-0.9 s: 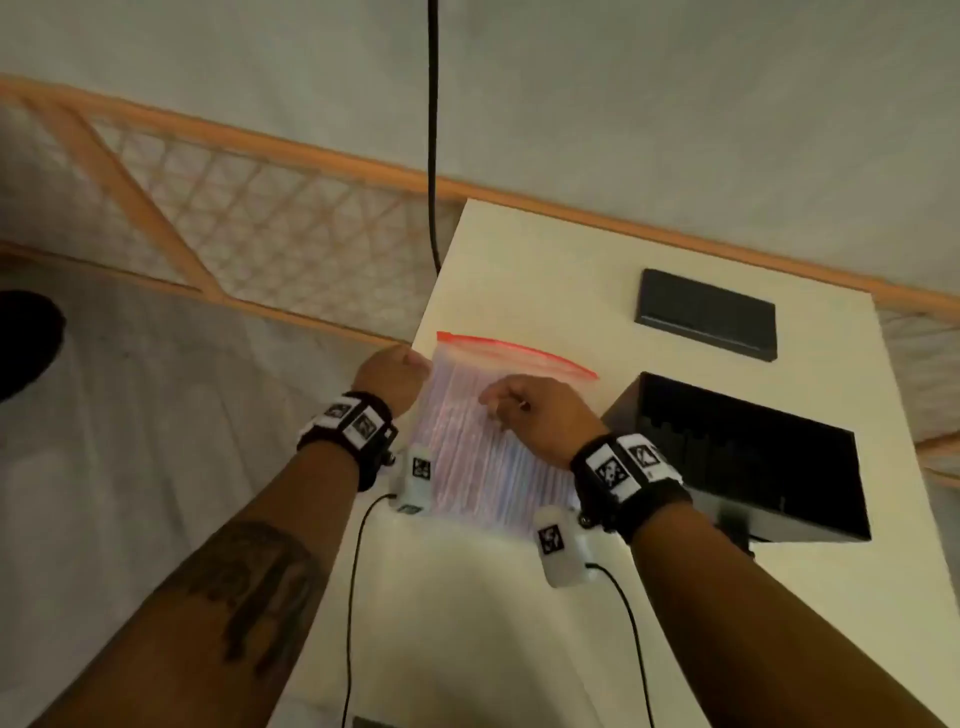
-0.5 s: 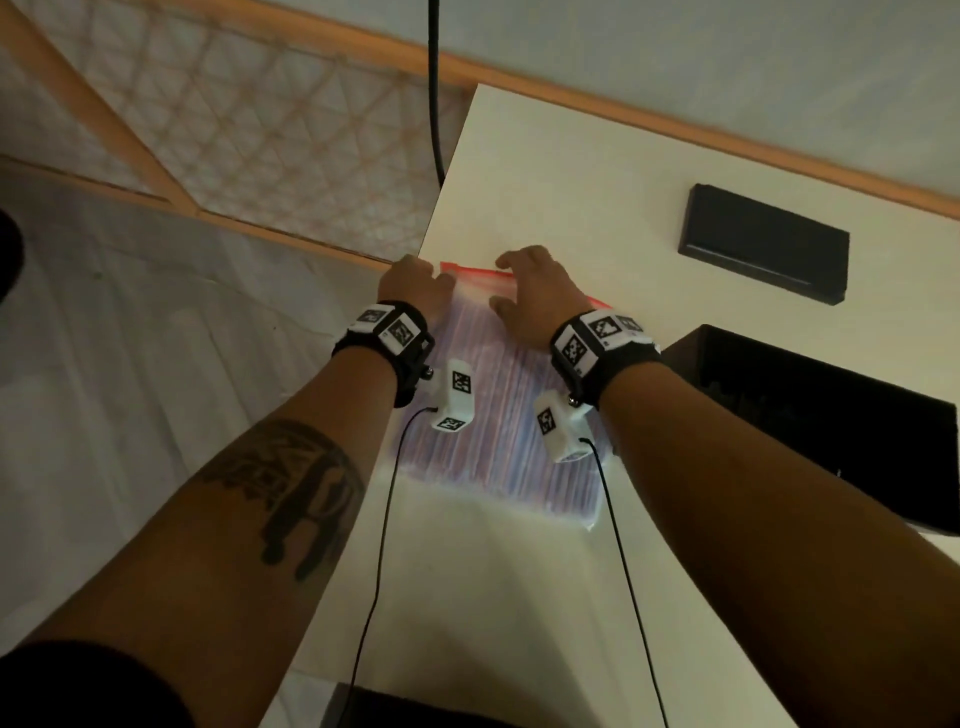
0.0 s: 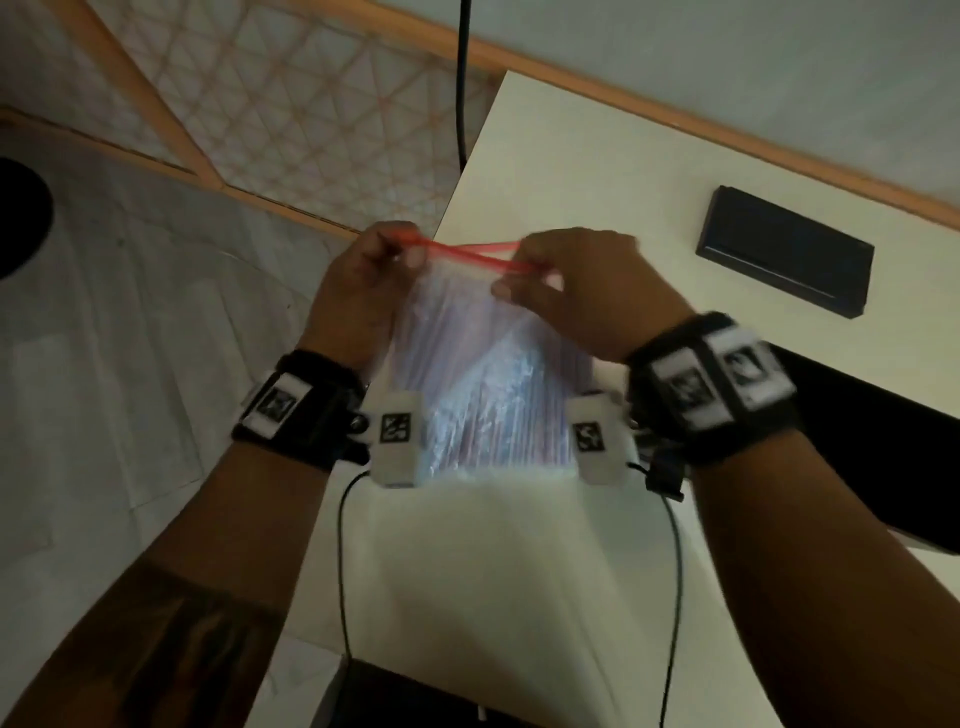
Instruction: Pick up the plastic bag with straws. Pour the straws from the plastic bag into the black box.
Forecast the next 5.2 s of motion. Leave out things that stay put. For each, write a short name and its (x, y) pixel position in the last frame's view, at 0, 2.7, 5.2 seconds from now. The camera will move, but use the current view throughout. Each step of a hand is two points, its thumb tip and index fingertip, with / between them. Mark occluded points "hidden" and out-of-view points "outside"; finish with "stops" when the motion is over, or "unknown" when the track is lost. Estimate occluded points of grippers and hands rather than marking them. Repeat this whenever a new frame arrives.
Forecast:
clear zip bag with red seal: (487, 360) outside outside
bunch of pink and blue striped straws: (490, 390) outside outside
left hand: (423, 256)/(427, 250) outside/(913, 377) outside/(924, 328)
right hand: (498, 279)/(524, 289) (695, 401)/(697, 349) unknown

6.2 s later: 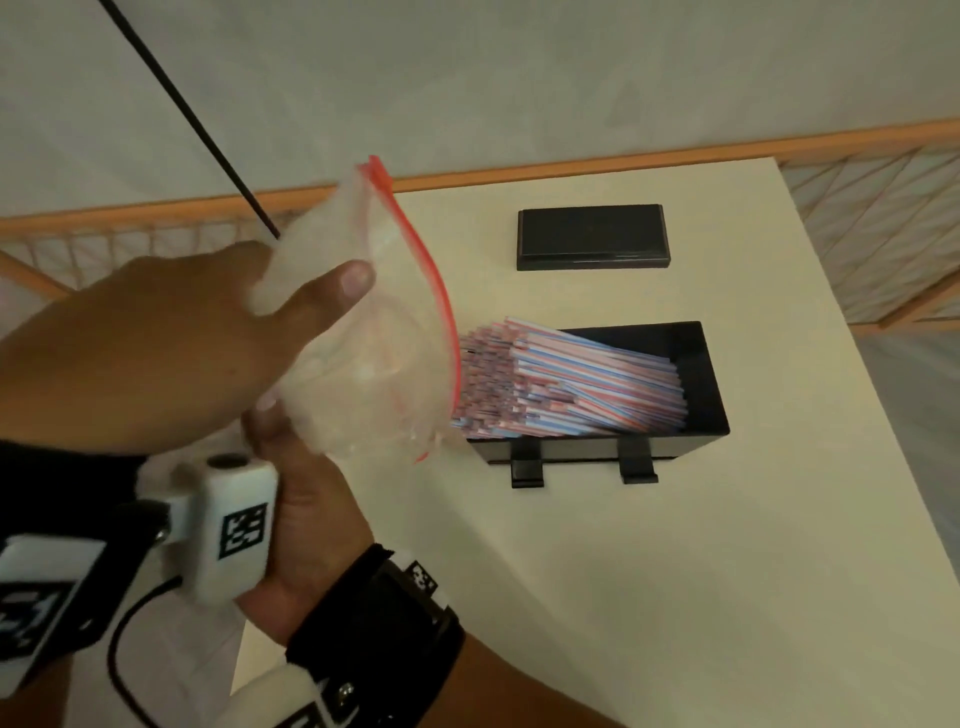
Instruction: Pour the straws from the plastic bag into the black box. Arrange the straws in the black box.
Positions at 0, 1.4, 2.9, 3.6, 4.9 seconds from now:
clear zip bag with red seal: (367, 330) (382, 428) stops
bunch of pink and blue striped straws: (567, 383) (570, 378) (572, 360) (565, 376) (558, 379)
left hand: (346, 253)/(305, 302) (463, 325)/(450, 313) (506, 310)/(508, 310) (480, 322)/(491, 330) (470, 331)/(491, 331)
right hand: (200, 409)/(176, 428) (602, 467)/(616, 349) (540, 447)/(555, 316) (548, 457)/(545, 335) (541, 453)/(541, 345)

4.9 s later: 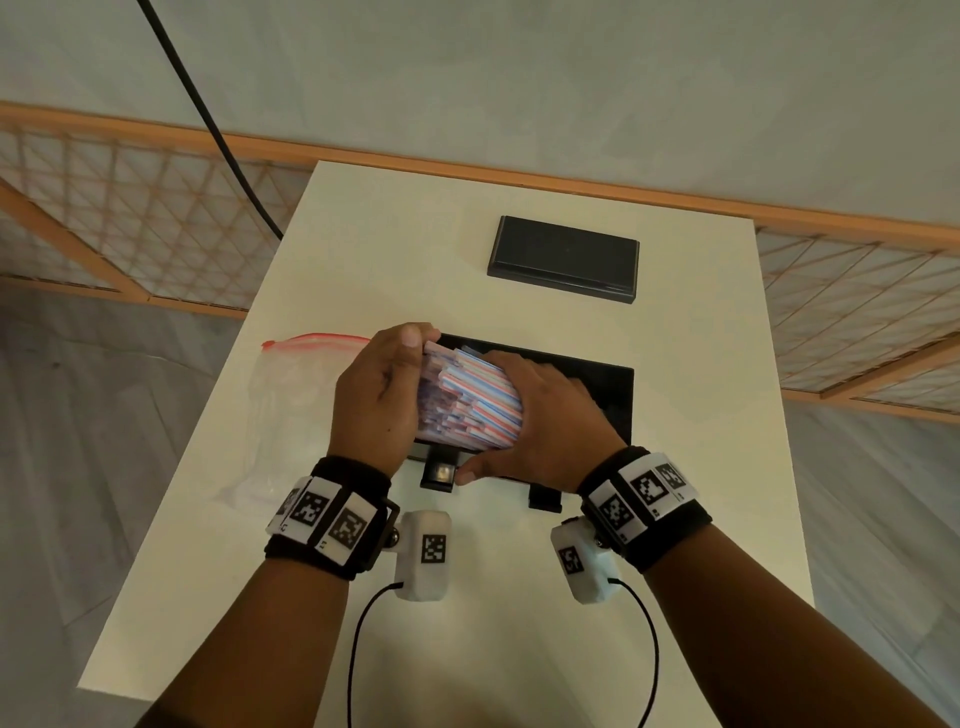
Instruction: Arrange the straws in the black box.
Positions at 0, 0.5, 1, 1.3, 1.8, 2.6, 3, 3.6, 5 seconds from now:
open black box with two clips: (525, 411) (525, 411) (525, 411) (525, 411) (523, 404) (530, 407) (543, 421) stops
left hand: (407, 330)/(434, 333) (458, 352)/(472, 336) (484, 345)/(485, 338) (443, 318)/(452, 311) (425, 326)/(435, 321) (398, 333)/(431, 315) (394, 347)/(439, 319) (414, 355)/(436, 320) (412, 360)/(442, 333)
right hand: (456, 467)/(483, 357) (460, 464)/(487, 365) (459, 457)/(486, 363) (455, 460)/(486, 361) (459, 454)/(494, 346) (471, 458)/(483, 364) (470, 471)/(475, 366) (463, 475)/(477, 361) (471, 486)/(492, 367)

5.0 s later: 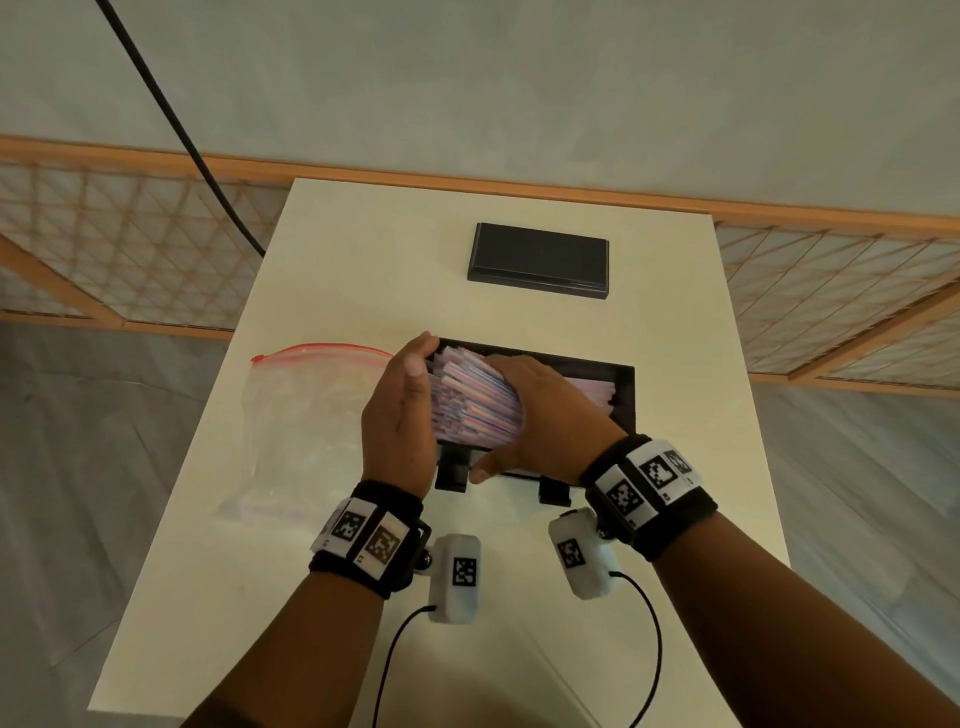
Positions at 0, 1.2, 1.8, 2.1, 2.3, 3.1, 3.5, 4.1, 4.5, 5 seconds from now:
bunch of pink and blue striped straws: (483, 402) (475, 401) (471, 400) (469, 400) (471, 400) (504, 405) (499, 407) (482, 410) (477, 409) (473, 406)
left hand: (407, 359)/(431, 334) (413, 376)/(439, 347) (420, 377)/(450, 347) (425, 378)/(449, 351) (404, 371)/(430, 345) (446, 367)/(458, 340) (421, 370)/(456, 338) (418, 369)/(452, 331) (418, 374)/(449, 339) (419, 375)/(448, 344)
right hand: (468, 475)/(480, 364) (470, 465)/(456, 369) (462, 465)/(444, 378) (465, 464)/(448, 369) (464, 460)/(450, 360) (465, 481)/(476, 384) (472, 477)/(473, 403) (462, 474)/(446, 399) (463, 468)/(451, 404) (455, 471)/(449, 380)

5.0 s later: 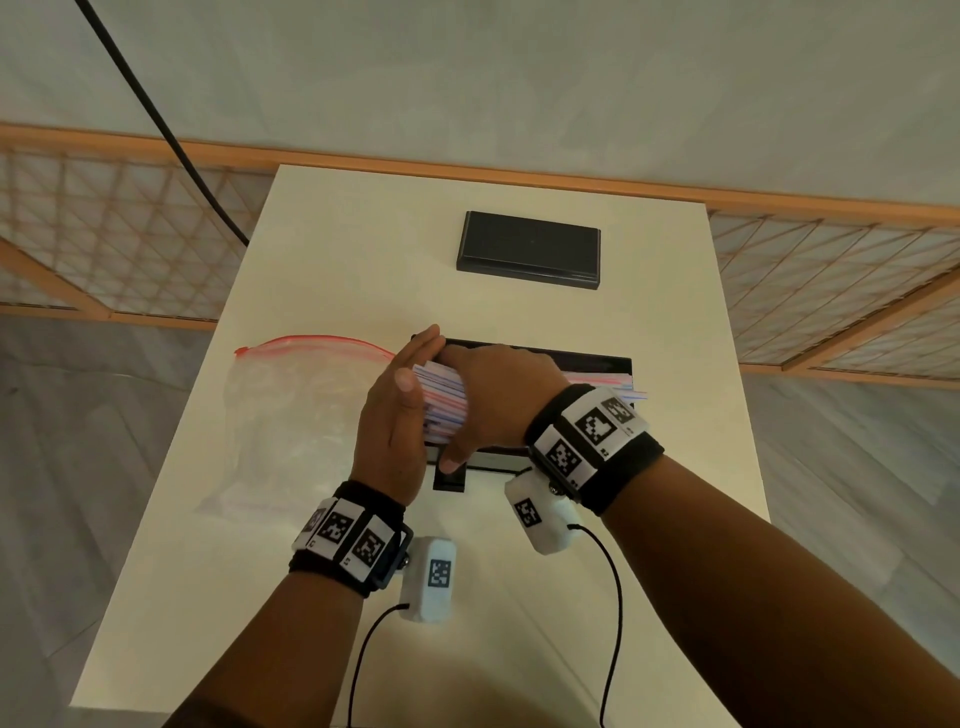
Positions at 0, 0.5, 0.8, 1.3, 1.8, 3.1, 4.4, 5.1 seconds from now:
bunch of pink and blue striped straws: (458, 399) (463, 403) (453, 397) (456, 392) (519, 404) (514, 385) stops
left hand: (399, 368)/(432, 336) (405, 382)/(420, 347) (402, 384)/(424, 348) (405, 382)/(406, 336) (426, 378)/(431, 340) (434, 374)/(450, 344) (431, 389)/(436, 345) (426, 388)/(432, 344)
right hand: (438, 466)/(434, 373) (444, 467)/(434, 387) (446, 454)/(433, 373) (430, 446)/(421, 358) (458, 488)/(481, 385) (442, 482)/(439, 420) (439, 466)/(451, 433) (440, 468)/(440, 436)

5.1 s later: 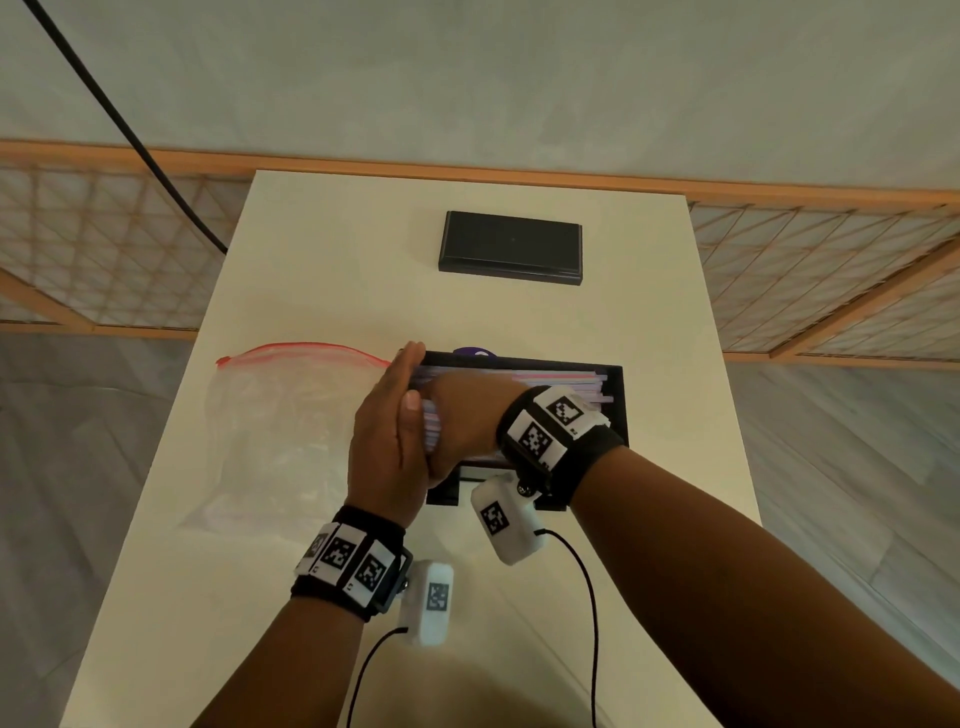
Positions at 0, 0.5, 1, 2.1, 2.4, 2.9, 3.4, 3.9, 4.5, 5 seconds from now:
bunch of pink and blue striped straws: (502, 384) (525, 395) (529, 401) (497, 420) (501, 422) (502, 415) (497, 411) (503, 420) stops
left hand: (406, 392)/(412, 347) (404, 397)/(408, 352) (404, 411)/(408, 364) (438, 435)/(456, 387) (437, 436)/(453, 395) (441, 420)/(465, 367) (497, 460)/(473, 373) (449, 410)/(452, 383) (447, 436)/(457, 377) (462, 454)/(433, 406)
right hand: (424, 472)/(424, 440) (414, 468)/(409, 411) (416, 472)/(410, 390) (542, 450)/(532, 385) (543, 451)/(535, 401) (539, 438)/(536, 379) (505, 454)/(523, 381) (549, 416)/(550, 376) (545, 438)/(542, 381) (520, 490)/(560, 404)

